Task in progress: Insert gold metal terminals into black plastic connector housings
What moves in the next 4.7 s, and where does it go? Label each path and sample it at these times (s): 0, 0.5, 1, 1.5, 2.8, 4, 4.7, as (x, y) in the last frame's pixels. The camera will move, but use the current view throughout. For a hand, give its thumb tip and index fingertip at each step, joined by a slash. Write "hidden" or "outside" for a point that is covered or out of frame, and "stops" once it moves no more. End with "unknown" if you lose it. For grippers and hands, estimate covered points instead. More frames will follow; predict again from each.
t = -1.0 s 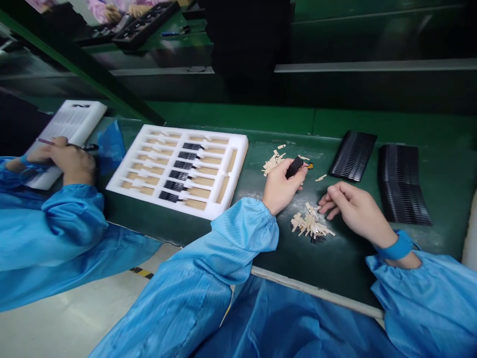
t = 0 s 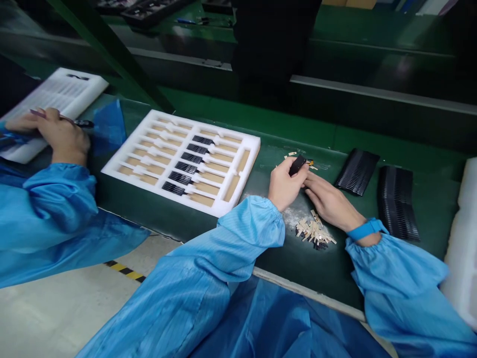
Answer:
black plastic housing: (297, 165) (323, 197) (316, 188) (329, 196) stops
left hand: (309, 167)/(308, 167) (326, 197)/(325, 189) (320, 193)/(323, 187) (326, 204)/(332, 198) (324, 204)/(333, 199) (328, 204)/(327, 200) (325, 205)/(329, 201)
right hand: (311, 194)/(301, 185) (339, 193)/(335, 206) (339, 194)/(344, 197) (334, 198)/(337, 200) (331, 200)/(336, 201) (335, 199)/(340, 199) (336, 197)/(338, 199)

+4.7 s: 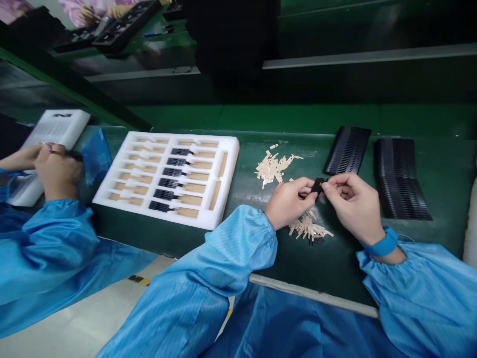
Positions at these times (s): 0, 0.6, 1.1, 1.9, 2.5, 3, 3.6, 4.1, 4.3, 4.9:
black plastic housing: (316, 186) (315, 185) (321, 187) (320, 188) (323, 184) (319, 189) (319, 194) stops
left hand: (315, 196)/(320, 190) (314, 194)/(318, 188) (321, 197)/(323, 191) (315, 194)/(321, 189) (323, 191)/(326, 190) (325, 195)/(326, 198) (323, 196)/(324, 202) (325, 196)/(325, 201) (326, 196)/(324, 202) (323, 199)/(324, 206)
right hand: (325, 185)/(328, 187) (325, 189)/(325, 189) (328, 189)/(332, 193) (332, 184)/(340, 175) (329, 184)/(335, 187) (326, 187)/(328, 188) (331, 188)/(330, 188) (338, 181)/(342, 187) (337, 180)/(341, 186) (332, 183)/(338, 188)

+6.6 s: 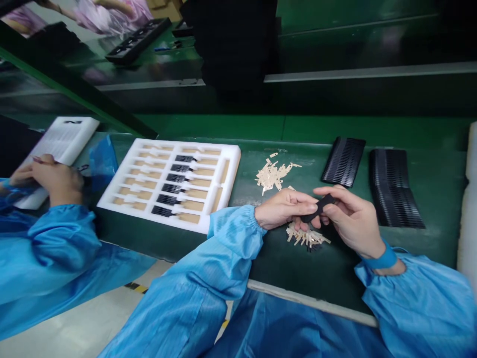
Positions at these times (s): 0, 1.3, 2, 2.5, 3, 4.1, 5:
black plastic housing: (318, 208) hidden (317, 138) stops
black plastic housing: hidden (341, 177) (326, 184) (294, 169) (292, 172) (306, 188) (294, 190)
small flex strip with gold terminal: hidden hidden hidden (306, 213) (311, 201) (315, 197) (310, 191)
left hand: (322, 209)/(327, 215) (300, 174)/(306, 189) (310, 180)/(313, 193) (298, 176)/(296, 175) (302, 179)/(300, 177) (314, 195)/(303, 199) (304, 197)/(297, 193)
right hand: (322, 205)/(315, 195) (350, 175)/(342, 181) (336, 189)/(332, 184) (308, 214)/(310, 211) (313, 204)/(312, 203) (317, 197)/(320, 197) (312, 195)/(307, 193)

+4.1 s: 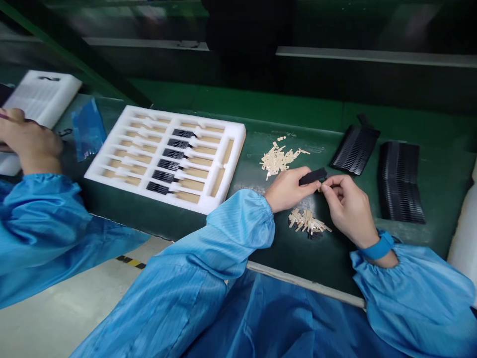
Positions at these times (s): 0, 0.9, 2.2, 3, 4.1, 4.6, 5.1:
black plastic housing: (312, 177) (300, 178) (305, 164) (316, 181) (301, 160) (322, 192) (312, 169)
small flex strip with gold terminal: (320, 187) (317, 180) (324, 179) (326, 185) (316, 164) hidden hidden
left hand: (320, 184)/(308, 187) (310, 185)/(302, 181) (309, 172)/(314, 161) (316, 188)/(317, 187) (314, 166)/(311, 167) (318, 184)/(315, 185) (322, 184)/(316, 172)
right hand: (323, 186)/(326, 186) (319, 184)/(313, 181) (327, 186)/(326, 186) (324, 187)/(323, 190) (346, 177)/(335, 178) (330, 183)/(327, 193) (333, 183)/(339, 185)

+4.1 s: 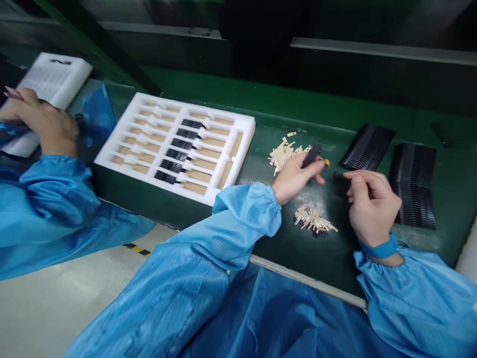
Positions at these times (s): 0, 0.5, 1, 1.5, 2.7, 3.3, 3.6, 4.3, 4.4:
black plastic housing: (311, 157) (331, 191) (321, 167) (333, 184) (334, 182) (335, 182) (335, 182) (333, 180) (332, 181)
small flex strip with gold terminal: (326, 162) hidden hidden hidden (343, 179) (344, 179) (344, 179) (338, 179) (337, 180)
left hand: (324, 164)/(321, 165) (328, 182)/(324, 184) (331, 183)/(325, 170) (331, 187)/(336, 184) (332, 190)/(338, 186) (333, 192)/(338, 187) (332, 191)/(339, 187) (330, 188)/(332, 183) (329, 190)/(331, 185)
right hand: (357, 177)/(345, 178) (340, 182)/(336, 193) (343, 182)/(349, 184) (340, 185)/(346, 189) (341, 185)/(346, 190) (341, 185)/(346, 189) (340, 185)/(346, 189) (343, 182)/(345, 180) (341, 184)/(343, 184)

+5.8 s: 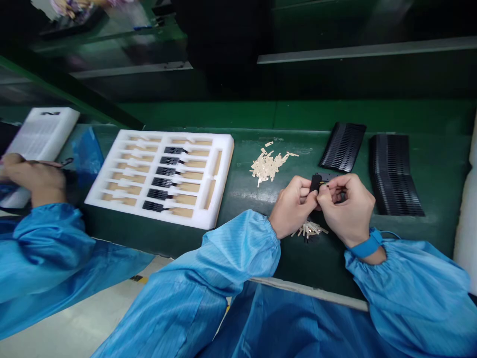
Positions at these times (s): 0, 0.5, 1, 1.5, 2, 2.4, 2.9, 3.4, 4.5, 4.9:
left hand: (323, 193)/(315, 190) (316, 197)/(316, 189) (309, 190)/(317, 183) (312, 190)/(317, 183) (311, 193)/(317, 184) (321, 188)/(317, 186) (322, 191)/(317, 190) (320, 187)/(312, 187) (321, 189)/(314, 191) (318, 185)/(310, 186)
right hand: (323, 188)/(329, 190) (323, 190)/(328, 191) (324, 186)/(331, 182) (321, 187)/(326, 184) (324, 184)/(329, 183) (324, 184)/(329, 185) (321, 184)/(328, 183) (320, 190)/(324, 188) (331, 179)/(335, 184) (332, 174)/(332, 177)

